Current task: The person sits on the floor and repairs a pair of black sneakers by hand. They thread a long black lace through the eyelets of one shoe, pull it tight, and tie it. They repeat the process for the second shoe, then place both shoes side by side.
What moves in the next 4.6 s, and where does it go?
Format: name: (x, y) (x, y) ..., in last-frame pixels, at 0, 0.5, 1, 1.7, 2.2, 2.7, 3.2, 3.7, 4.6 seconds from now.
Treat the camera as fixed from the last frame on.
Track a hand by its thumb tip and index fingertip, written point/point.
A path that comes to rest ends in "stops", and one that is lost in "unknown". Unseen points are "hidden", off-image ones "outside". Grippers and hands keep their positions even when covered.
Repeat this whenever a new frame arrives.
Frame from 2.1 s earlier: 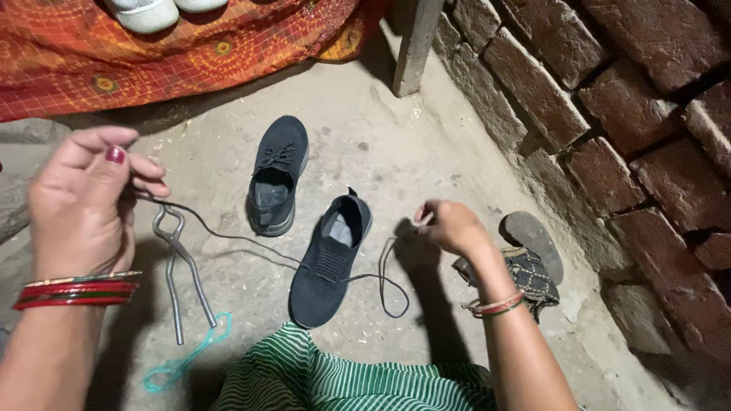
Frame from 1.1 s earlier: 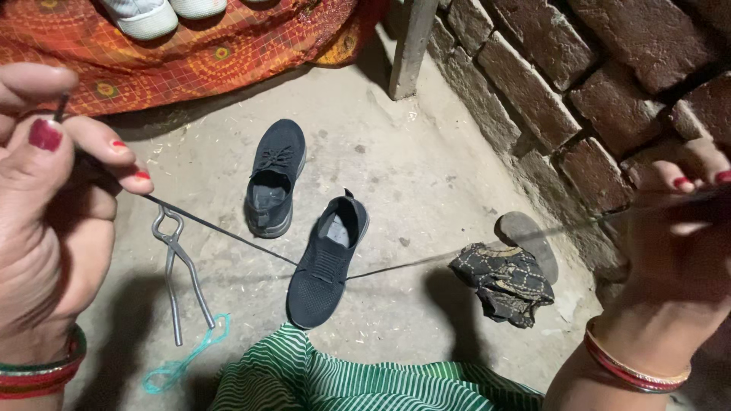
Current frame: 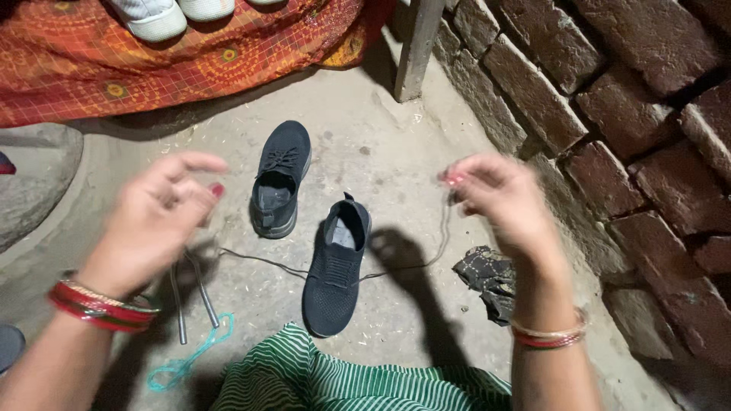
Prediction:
left hand: (215, 192)/(225, 169) (299, 285)/(310, 258) (312, 297)/(321, 261) (315, 292)/(321, 257) (312, 292)/(323, 257) (316, 290)/(325, 256) (312, 290)/(324, 255) (307, 291)/(321, 256) (314, 290)/(324, 257)
right hand: (458, 182)/(454, 183) (353, 254)/(355, 250) (345, 258)/(353, 254) (342, 272)/(350, 267) (339, 274)/(348, 268) (339, 276)/(351, 269) (337, 271)/(350, 267) (338, 270)/(349, 267) (338, 269)/(341, 263)

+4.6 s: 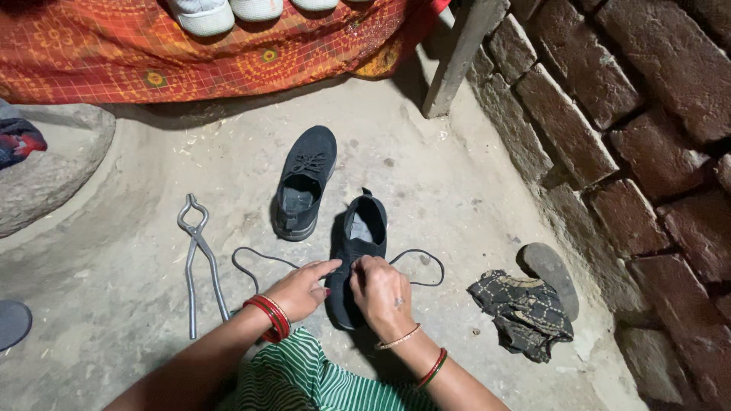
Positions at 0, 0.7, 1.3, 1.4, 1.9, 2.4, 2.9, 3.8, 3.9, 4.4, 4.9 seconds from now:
black knit sneaker: (356, 259) (350, 261) (341, 271) (340, 270) (342, 271) (342, 272) (343, 272) (341, 272) (343, 271) (341, 272) (340, 279)
long black shoelace: (348, 272) (343, 271) (338, 282) (337, 282) (309, 267) (306, 266) (307, 267) (322, 278) (323, 277) (323, 280) (336, 276)
left hand: (327, 291)/(339, 260) (334, 264)/(334, 262) (321, 269)/(321, 272) (323, 266)/(322, 269) (164, 216)/(172, 224) (40, 162)/(75, 172) (43, 152)/(82, 157) (313, 288)/(309, 276) (311, 288)/(309, 277) (309, 293)/(303, 288) (330, 277)/(335, 265)
right hand: (355, 274)/(358, 268) (356, 261)/(355, 243) (365, 263)/(364, 251) (360, 265)/(364, 253) (368, 262)/(369, 252) (370, 260)/(370, 252) (370, 261)/(370, 253) (366, 260)/(364, 253) (366, 259)/(363, 252) (363, 259)/(360, 250) (345, 277)/(338, 263)

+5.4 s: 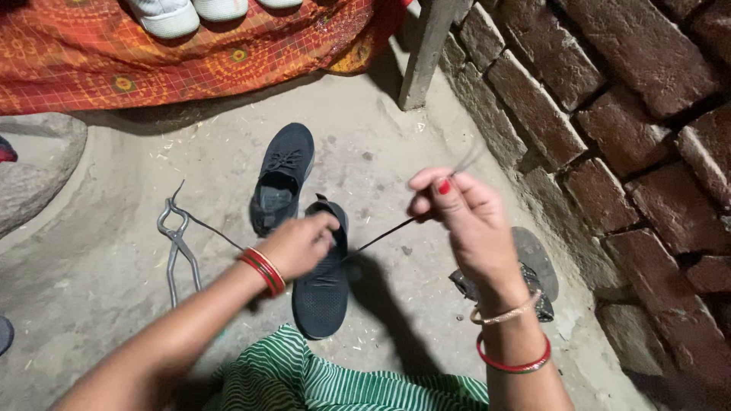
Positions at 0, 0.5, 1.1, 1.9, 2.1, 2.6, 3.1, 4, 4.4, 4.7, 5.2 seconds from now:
black knit sneaker: (322, 272) (330, 280) (321, 268) (325, 270) (324, 271) (323, 269) (323, 271) (323, 274) (322, 276) (319, 281) (324, 304)
long black shoelace: (346, 258) (389, 268) (343, 282) (336, 260) (335, 261) (333, 262) (328, 266) (333, 265) (330, 264) (329, 266) (337, 303)
left hand: (329, 240)/(336, 224) (330, 255)/(317, 249) (298, 264)/(294, 257) (305, 264)/(319, 254) (301, 272)/(316, 262) (299, 274)/(316, 259) (298, 277)/(316, 260) (295, 277)/(315, 258) (295, 275)/(315, 255) (298, 270)/(315, 264) (313, 287)/(319, 284)
right hand: (442, 183)/(417, 186) (548, 145)/(523, 131) (371, 228)/(364, 221) (344, 260)/(349, 262) (343, 260)/(348, 262) (342, 262)/(347, 262) (335, 268)/(345, 262) (338, 256)/(339, 257) (337, 257)/(338, 255) (335, 261)/(330, 251) (342, 276)/(338, 280)

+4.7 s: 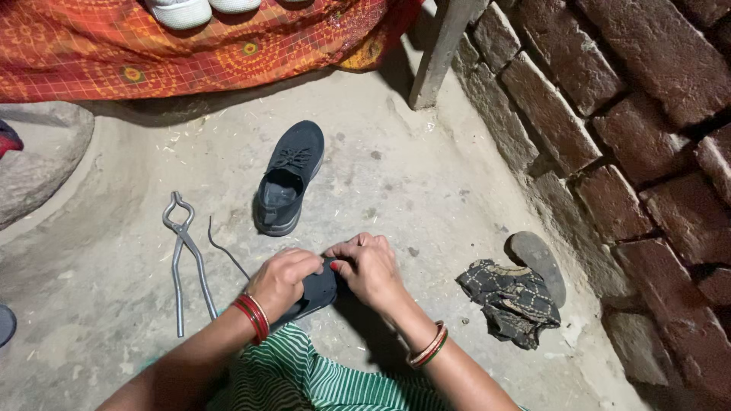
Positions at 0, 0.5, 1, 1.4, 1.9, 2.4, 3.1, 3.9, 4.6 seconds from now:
black knit sneaker: (320, 283) (325, 306) (322, 303) (322, 303) (321, 303) (319, 301) (332, 261) (326, 261) (326, 259)
long black shoelace: (331, 268) (337, 305) (346, 275) (348, 279) (345, 279) (342, 277) (346, 266) (327, 267) (318, 269)
left hand: (299, 272)/(317, 266) (314, 289)/(320, 286) (312, 275)/(323, 274) (304, 280)/(323, 277) (293, 288)/(317, 275) (310, 308)/(298, 285) (318, 253)/(338, 237) (298, 236)/(309, 223) (305, 263)/(307, 240)
right hand: (337, 263)/(333, 253) (342, 278)/(338, 281) (477, 197)/(463, 197) (532, 193)/(525, 188) (536, 205)/(536, 202) (483, 191)/(484, 186) (432, 201)/(428, 194) (360, 258)/(355, 249) (332, 265)/(337, 256)

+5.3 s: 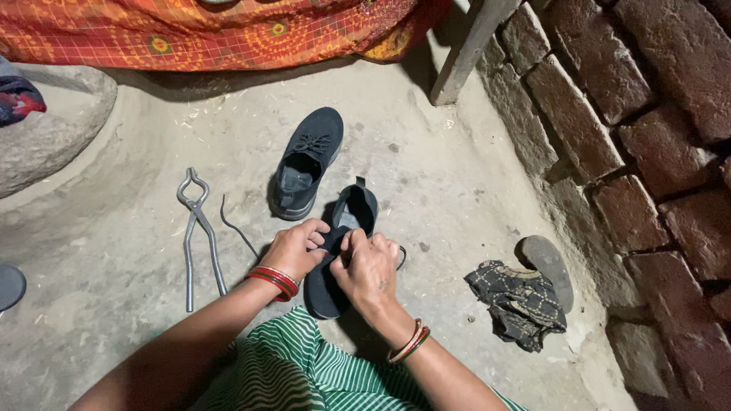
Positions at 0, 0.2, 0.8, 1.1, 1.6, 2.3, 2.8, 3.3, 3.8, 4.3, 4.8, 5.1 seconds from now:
long black shoelace: (331, 259) (331, 259) (333, 255) (331, 256) (323, 249) (316, 246) (321, 254) (319, 253) (338, 253) (358, 244) (321, 239) (351, 230)
left hand: (322, 252)/(324, 230) (319, 251)/(324, 230) (321, 253)/(327, 243) (326, 248)/(325, 246) (291, 230)/(293, 227) (161, 195)/(164, 194) (315, 273)/(309, 261) (307, 271)/(304, 267) (333, 248)/(331, 252) (300, 180)/(309, 193) (333, 213)/(344, 220) (339, 233)/(341, 229)
right hand: (339, 259)/(346, 246) (338, 258)/(346, 245) (344, 256)/(353, 249) (341, 254)/(352, 249) (360, 239)/(353, 220) (370, 237)/(361, 224) (372, 229)/(364, 217) (374, 229)/(366, 216) (348, 249)/(338, 231) (453, 181)/(426, 185) (328, 256)/(327, 258) (365, 217)/(349, 210)

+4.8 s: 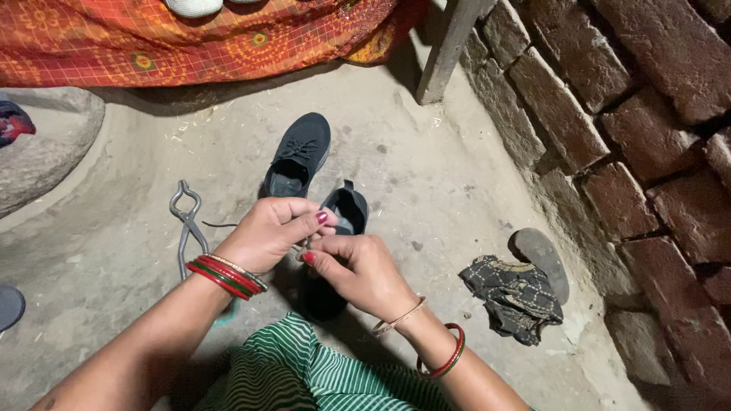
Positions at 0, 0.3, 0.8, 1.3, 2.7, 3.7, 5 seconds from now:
black knit sneaker: (333, 253) (333, 253) (331, 254) (327, 266) (325, 258) (317, 259) (324, 264)
long black shoelace: (308, 242) (338, 231) (366, 243) (377, 256) (333, 253) (324, 253) (336, 271)
left hand: (319, 216)/(331, 223) (325, 235)/(328, 231) (351, 228)/(356, 221) (344, 252)/(341, 244) (321, 247)/(311, 211) (315, 256)/(315, 224) (327, 260)/(332, 219)
right hand: (316, 258)/(316, 261) (349, 218)/(334, 212) (408, 200)/(399, 194) (465, 208)/(458, 199) (341, 251)/(347, 252) (331, 254)/(338, 246) (345, 250)/(346, 251)

